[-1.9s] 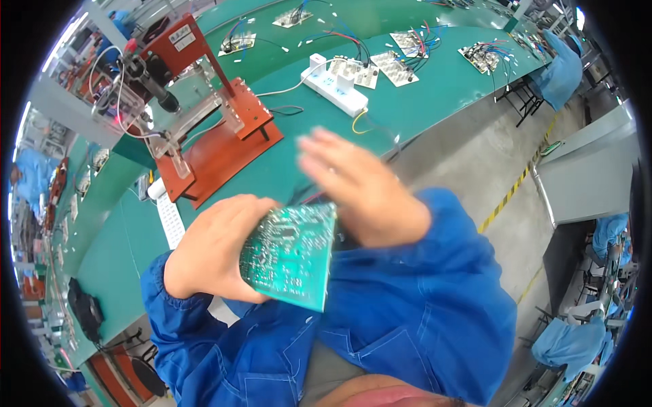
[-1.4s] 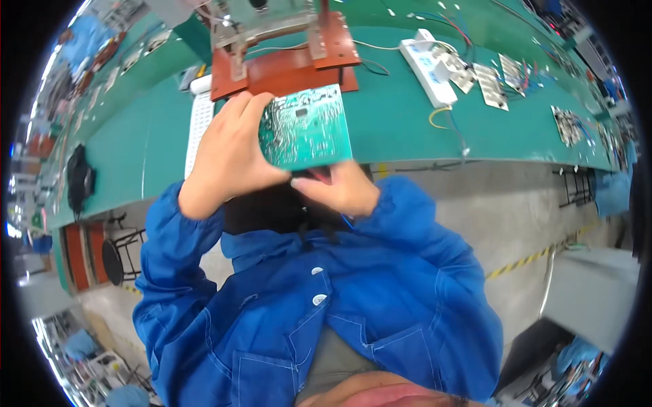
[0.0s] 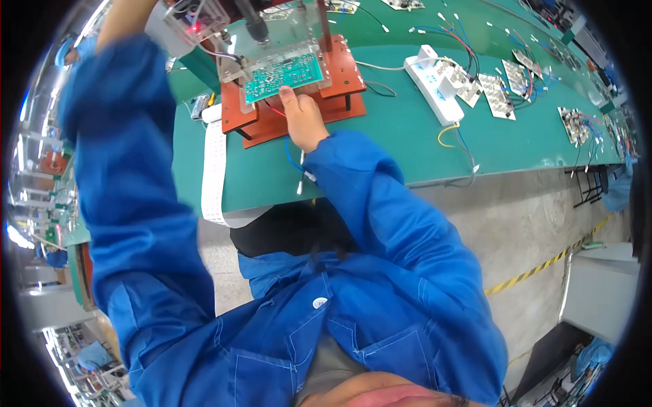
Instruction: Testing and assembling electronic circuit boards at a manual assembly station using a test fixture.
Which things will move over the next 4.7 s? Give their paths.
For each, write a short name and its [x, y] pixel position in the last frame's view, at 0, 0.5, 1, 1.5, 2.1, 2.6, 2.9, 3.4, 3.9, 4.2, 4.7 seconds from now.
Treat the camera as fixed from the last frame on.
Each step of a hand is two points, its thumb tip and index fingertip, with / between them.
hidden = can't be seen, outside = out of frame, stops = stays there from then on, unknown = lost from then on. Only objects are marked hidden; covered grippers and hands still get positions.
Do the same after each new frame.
green and white circuit board with wires: [283, 77] [302, 75] [285, 82] [285, 82] [285, 82] [285, 82] [285, 82] [285, 82] [285, 82] [280, 74] [314, 176]
white label strip roll: [214, 168] [214, 168] [238, 181] [221, 184] [211, 167] [210, 160] [213, 161] [197, 165] [200, 174] stops
red-handled test fixture clamp lever: hidden outside [241, 2] [250, 10] [250, 10] [250, 10] [250, 10] [253, 8] hidden hidden hidden
left hand: outside [244, 40]/[245, 13] [243, 225]/[228, 204] [243, 227]/[246, 216] [228, 220]/[228, 206] [226, 217]/[227, 204] [213, 214]/[209, 199] [192, 218]/[169, 210] [180, 282]/[166, 278] [185, 261]/[172, 254] [297, 207]/[283, 155]
right hand: [281, 86]/[285, 112] [294, 89]/[296, 118] [334, 147]/[325, 132] [238, 219]/[224, 216] [216, 217]/[211, 213] [213, 213]/[213, 211] [221, 233]/[216, 230] [254, 13]/outside outside [321, 76]/[292, 73] [319, 150]/[306, 133]

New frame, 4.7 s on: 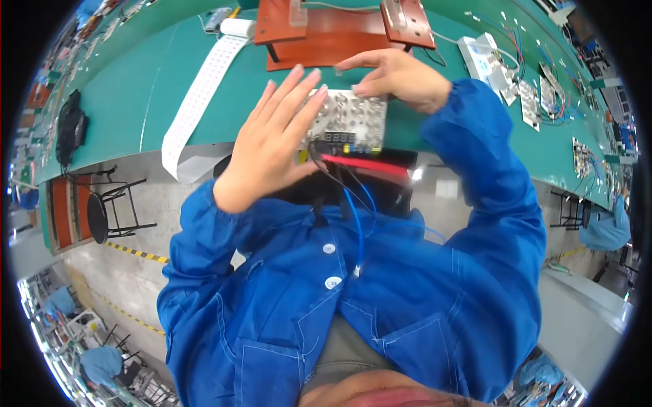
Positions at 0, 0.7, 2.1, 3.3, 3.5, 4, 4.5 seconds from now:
green and white circuit board with wires: [346, 120] [337, 129] [335, 126] [486, 2] [486, 2] [486, 2] hidden
green and white circuit board with wires: hidden hidden [541, 65] [541, 65] [535, 61] [586, 49] [516, 115]
left hand: [314, 152]/[321, 87] [324, 159]/[325, 102] [321, 155]/[321, 101] [332, 141]/[318, 110] [336, 140]/[318, 111] [337, 137]/[333, 103] [385, 159]/[406, 55]
right hand: [355, 93]/[339, 72] [372, 110]/[375, 107] [369, 121]/[358, 95] [534, 48]/[545, 55] [532, 60]/[545, 70] [591, 64]/[593, 72] [521, 107]/[511, 99]

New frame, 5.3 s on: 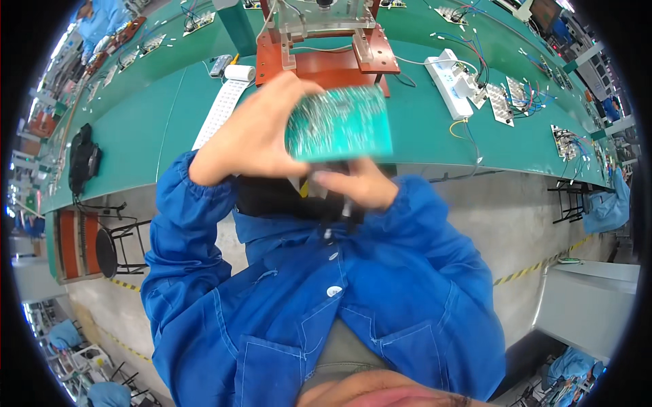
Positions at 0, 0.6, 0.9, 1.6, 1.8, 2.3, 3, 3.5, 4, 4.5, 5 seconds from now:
green and white circuit board with wires: [339, 124] [328, 44] [338, 46] [328, 49] [320, 49] [320, 49] [320, 49] [320, 49] [320, 49] [320, 49] [325, 46]
white label strip roll: [221, 112] [221, 112] [221, 112] [221, 112] [221, 112] [218, 147] [212, 134] [214, 134] stops
left hand: [304, 158]/[319, 88] [276, 64]/[270, 34] outside [266, 59]/[283, 21] [167, 181]/[153, 167] [205, 196]/[214, 183] [197, 177]/[206, 176] [173, 181]/[168, 178] [288, 148]/[291, 143] stops
right hand: [320, 176]/[309, 139] [317, 54]/[315, 80] [316, 58]/[313, 85] [324, 65]/[313, 87] [320, 84]/[328, 80] [246, 178]/[241, 171] [210, 185]/[210, 181] [258, 185]/[251, 179] outside unknown

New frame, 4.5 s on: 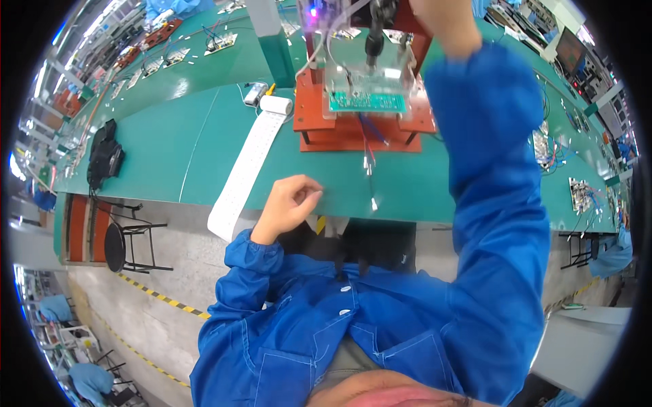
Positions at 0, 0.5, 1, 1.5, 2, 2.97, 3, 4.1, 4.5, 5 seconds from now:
green and white circuit board with wires: [367, 102] [369, 97] [372, 196] [371, 203] [378, 200] [498, 67] [498, 67] [459, 49] stops
green and white circuit board with wires: hidden hidden hidden hidden [543, 121] hidden hidden [533, 121] [547, 72] [395, 214]
red-handled test fixture clamp lever: [418, 4] hidden hidden hidden hidden outside outside outside hidden hidden
left hand: [318, 193]/[318, 189] [318, 193]/[320, 190] [348, 234]/[355, 172] [354, 229]/[357, 181] [352, 223]/[355, 180] [339, 214]/[329, 195] [339, 215]/[328, 197] [341, 209]/[336, 188] [355, 206]/[359, 181] [398, 209]/[390, 173]
right hand: outside [394, 115]/[381, 101] [387, 171]/[373, 155] [402, 190]/[402, 189] [358, 237]/[381, 177] [508, 60]/[507, 55] [506, 60]/[506, 56] [546, 113]/[539, 97] [554, 102]/[559, 78] [427, 241]/[409, 209]

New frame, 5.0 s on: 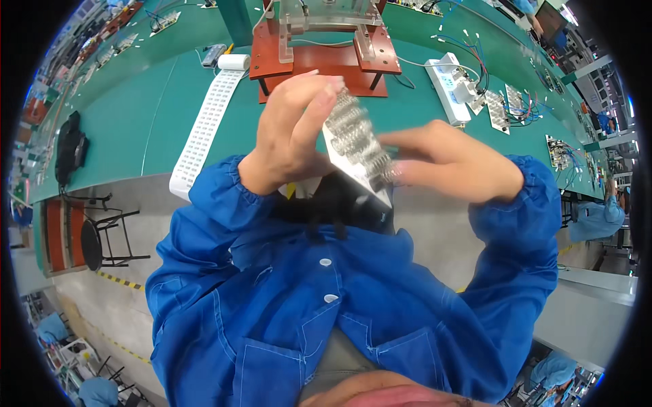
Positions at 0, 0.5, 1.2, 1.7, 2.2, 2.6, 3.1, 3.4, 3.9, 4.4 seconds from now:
green and white circuit board with wires: [357, 142] [351, 162] [330, 88] [324, 40] [324, 45] [341, 46] [326, 43] stops
left hand: [362, 144]/[343, 90] [306, 144]/[327, 117] [312, 113]/[294, 56] [262, 69]/[245, 33] outside outside [142, 188]/[135, 183] [166, 194]/[157, 186] [275, 156]/[276, 152] [283, 151]/[285, 150]
right hand: [398, 171]/[375, 143] [378, 116]/[360, 87] [322, 113]/[303, 119] [324, 43]/[317, 76] [321, 52]/[309, 76] [323, 55]/[317, 86] [340, 48]/[321, 81] [353, 105]/[364, 81] [409, 147]/[410, 130] [405, 150]/[408, 133]

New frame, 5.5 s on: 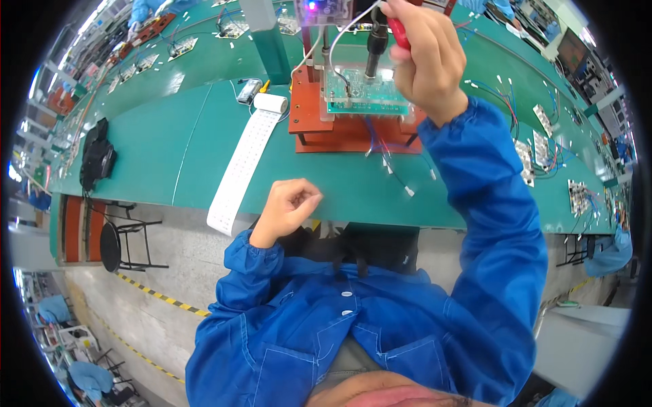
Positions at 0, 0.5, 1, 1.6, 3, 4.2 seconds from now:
green and white circuit board with wires: [367, 102] [370, 97] [376, 168] [359, 212] [357, 212] [481, 65]
red-handled test fixture clamp lever: [400, 33] hidden hidden hidden hidden outside
left hand: [316, 197]/[315, 199] [317, 198]/[317, 199] [316, 222]/[306, 176] [344, 236]/[348, 185] [340, 236]/[343, 184] [330, 224]/[316, 192]
right hand: [409, 18]/outside [388, 117]/[380, 108] [414, 143]/[400, 103] [394, 193]/[393, 190] [393, 215]/[386, 185] [530, 109]/[543, 113]

